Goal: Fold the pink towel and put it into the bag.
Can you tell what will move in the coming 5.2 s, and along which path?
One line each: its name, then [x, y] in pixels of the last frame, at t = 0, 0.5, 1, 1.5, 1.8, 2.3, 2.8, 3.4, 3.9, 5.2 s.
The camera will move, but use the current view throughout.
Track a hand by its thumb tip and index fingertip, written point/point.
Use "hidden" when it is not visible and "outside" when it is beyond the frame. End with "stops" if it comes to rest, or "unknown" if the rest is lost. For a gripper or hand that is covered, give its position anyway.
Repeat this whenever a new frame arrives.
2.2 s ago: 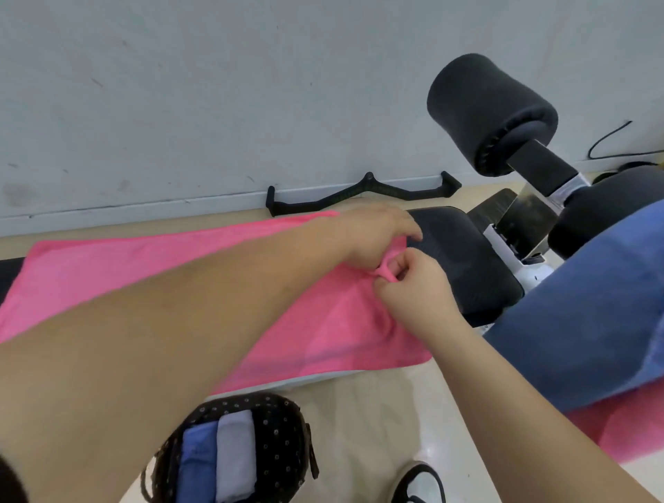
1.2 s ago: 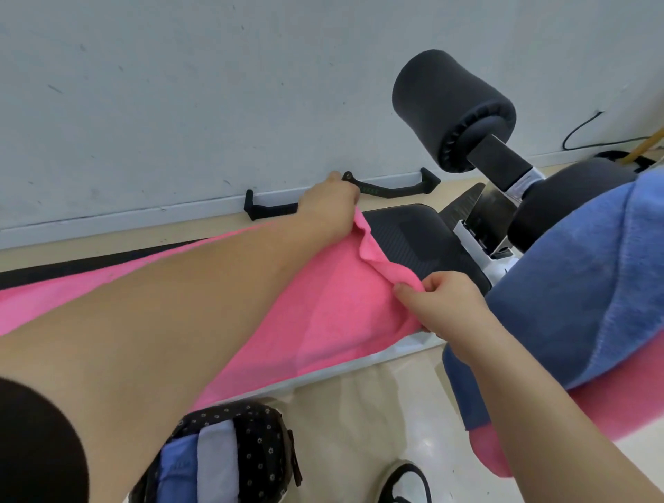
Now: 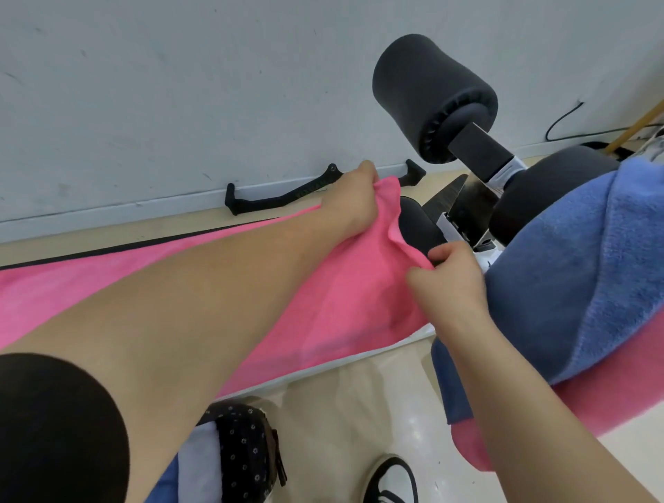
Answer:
bright pink towel: [290, 332] [171, 334] [118, 337] [164, 346] [142, 348] [118, 352] [122, 360] [112, 382] [89, 393] [70, 399]
left hand: [362, 191]/[370, 188] [198, 198]/[208, 180] [15, 277]/[15, 288] [110, 315]/[111, 288] [82, 320]/[29, 348] [32, 344]/outside [39, 359]/[0, 381] [41, 351]/[39, 356] [42, 356]/[25, 369] outside
right hand: [420, 281]/[428, 268] [201, 291]/[223, 295] [169, 284]/[192, 265] [285, 328]/[281, 323] [175, 295]/[186, 274] [120, 280]/[136, 265] [162, 286]/[176, 286] [170, 309]/[183, 307] [122, 291]/[113, 287] [150, 291]/[149, 291]

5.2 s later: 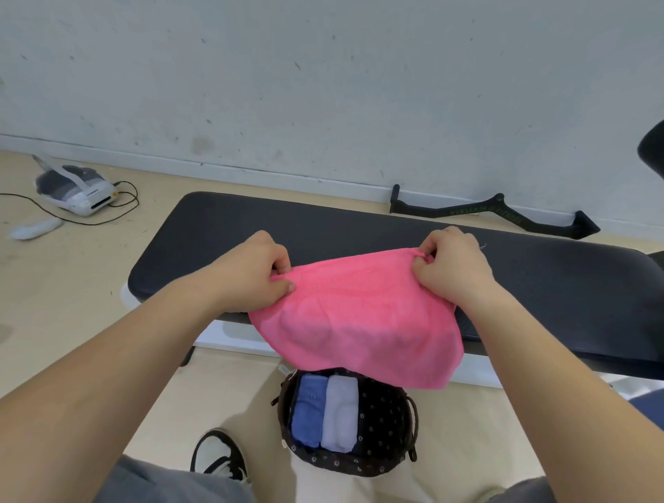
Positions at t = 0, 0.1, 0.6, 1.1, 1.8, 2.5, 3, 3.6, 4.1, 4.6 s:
bright pink towel: [361, 314] [362, 315] [368, 324] [432, 349] [437, 355] [429, 351] [422, 349] [418, 303] [415, 285] [422, 279]
left hand: [293, 286]/[288, 281] [294, 286]/[285, 283] [283, 288]/[282, 291] [362, 293]/[341, 297] [359, 311]/[348, 303] [365, 304]/[331, 291] [349, 289]/[320, 279] [335, 218]/[338, 222] [361, 216]/[350, 190] [418, 325]/[413, 309]
right hand: [423, 258]/[419, 258] [423, 268]/[420, 267] [447, 304]/[451, 289] [571, 328]/[565, 323] [582, 342]/[573, 331] [575, 336]/[569, 322] [566, 337]/[576, 332] [537, 258]/[530, 253] [496, 241]/[494, 212] [517, 327]/[540, 366]

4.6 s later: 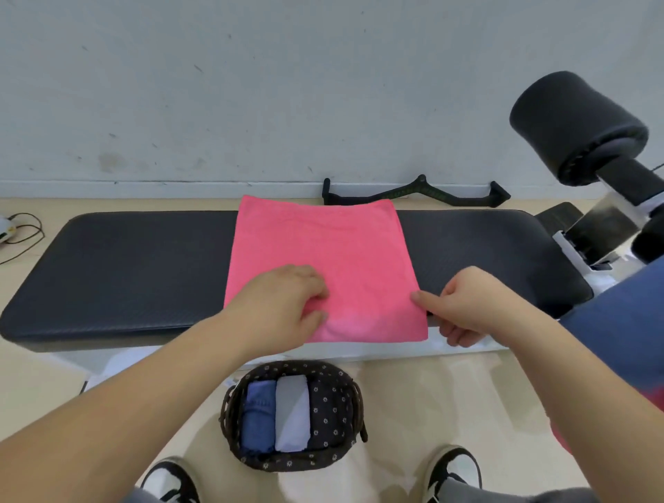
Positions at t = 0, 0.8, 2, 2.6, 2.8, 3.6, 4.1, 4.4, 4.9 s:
bright pink towel: [324, 268] [324, 272] [317, 268] [317, 263] [322, 275] [327, 275] [325, 266] [325, 266] [310, 265]
left hand: [321, 312]/[321, 298] [276, 352]/[320, 300] [274, 363]/[285, 285] [213, 314]/[231, 319] [207, 308]/[219, 320] [244, 236]/[247, 245] [250, 230]/[239, 232] [264, 260]/[233, 253] [256, 248]/[252, 248]
right hand: [415, 296]/[438, 328] [407, 296]/[417, 290] [345, 317]/[346, 298] [411, 320]/[378, 312] [450, 319]/[448, 328] [405, 240]/[415, 264] [404, 225]/[413, 241] [406, 232]/[408, 217] [360, 253]/[361, 260]

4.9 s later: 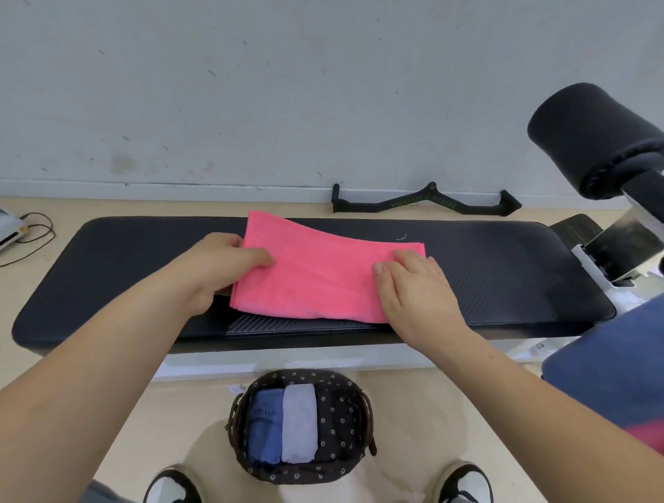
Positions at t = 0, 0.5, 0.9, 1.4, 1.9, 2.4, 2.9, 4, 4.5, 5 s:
bright pink towel: [327, 276] [323, 269] [377, 282] [369, 278] [367, 285] [368, 283] [365, 278] [379, 300] [338, 418] [317, 444]
left hand: [272, 258]/[268, 257] [270, 226]/[270, 228] [375, 270]/[378, 255] [410, 284]/[410, 276] [349, 270]/[317, 264] [345, 276]/[331, 279] [362, 284]/[369, 257] [397, 285]/[378, 280] [354, 384]/[354, 363] [321, 414]/[314, 393]
right hand: [380, 266]/[378, 271] [320, 296]/[333, 266] [414, 270]/[415, 296] [414, 255]/[420, 293] [400, 267]/[409, 284] [389, 268]/[401, 240] [346, 316]/[352, 255] [396, 287]/[396, 303] [337, 420]/[328, 407] [335, 474]/[317, 456]

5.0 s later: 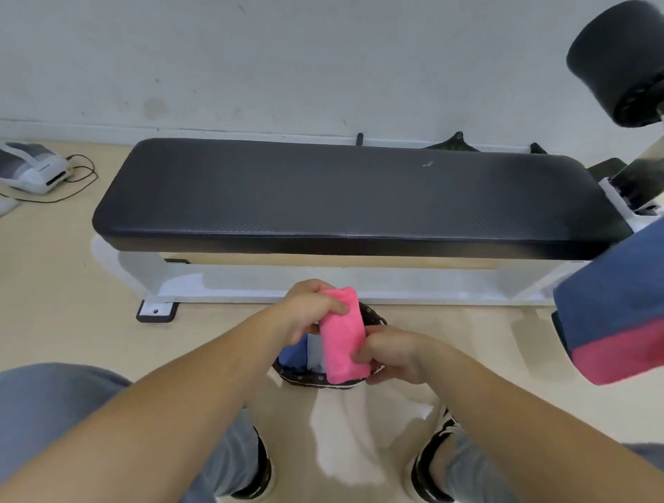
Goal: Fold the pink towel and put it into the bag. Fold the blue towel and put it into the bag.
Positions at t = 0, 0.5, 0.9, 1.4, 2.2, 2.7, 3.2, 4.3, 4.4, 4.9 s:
blue towel: [614, 290] [614, 290] [614, 290] [614, 290] [614, 290] outside outside [416, 234] [411, 240] [384, 254]
left hand: [347, 311]/[341, 297] [313, 334]/[320, 334] [335, 346]/[344, 340] [334, 360]/[349, 342] [463, 280]/[483, 286] outside outside [572, 158]/[590, 166] [538, 160]/[547, 167] [342, 154]/[351, 154]
right hand: [358, 359]/[343, 347] [357, 349]/[350, 342] [354, 345]/[357, 344] [367, 337]/[360, 335] [491, 263]/[470, 267] outside outside [546, 169]/[534, 126] [515, 175]/[516, 160] [440, 198]/[462, 195]

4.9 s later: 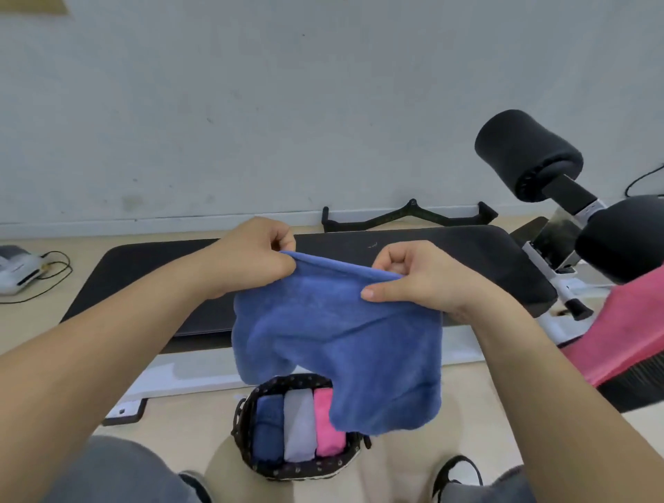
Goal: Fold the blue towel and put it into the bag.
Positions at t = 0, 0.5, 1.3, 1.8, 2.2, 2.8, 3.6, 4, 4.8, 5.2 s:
blue towel: [342, 332] [328, 305] [352, 279] [362, 289] [348, 285] [352, 285] [337, 290] [344, 283] [343, 278] [341, 283]
left hand: [279, 263]/[285, 264] [263, 254]/[261, 253] [277, 221]/[268, 232] [301, 252]/[279, 259] [276, 231]/[264, 241] [219, 250]/[217, 249] [215, 239]/[206, 242] [214, 230]/[223, 224] [207, 260]/[209, 259] [196, 257]/[190, 268]
right hand: [362, 295]/[383, 289] [457, 284]/[448, 275] [485, 229]/[472, 217] [447, 225]/[444, 226] [429, 224]/[430, 212] [322, 256]/[343, 238] [329, 237]/[329, 229] [348, 228]/[345, 229] [233, 333]/[254, 291] [254, 312]/[262, 321]

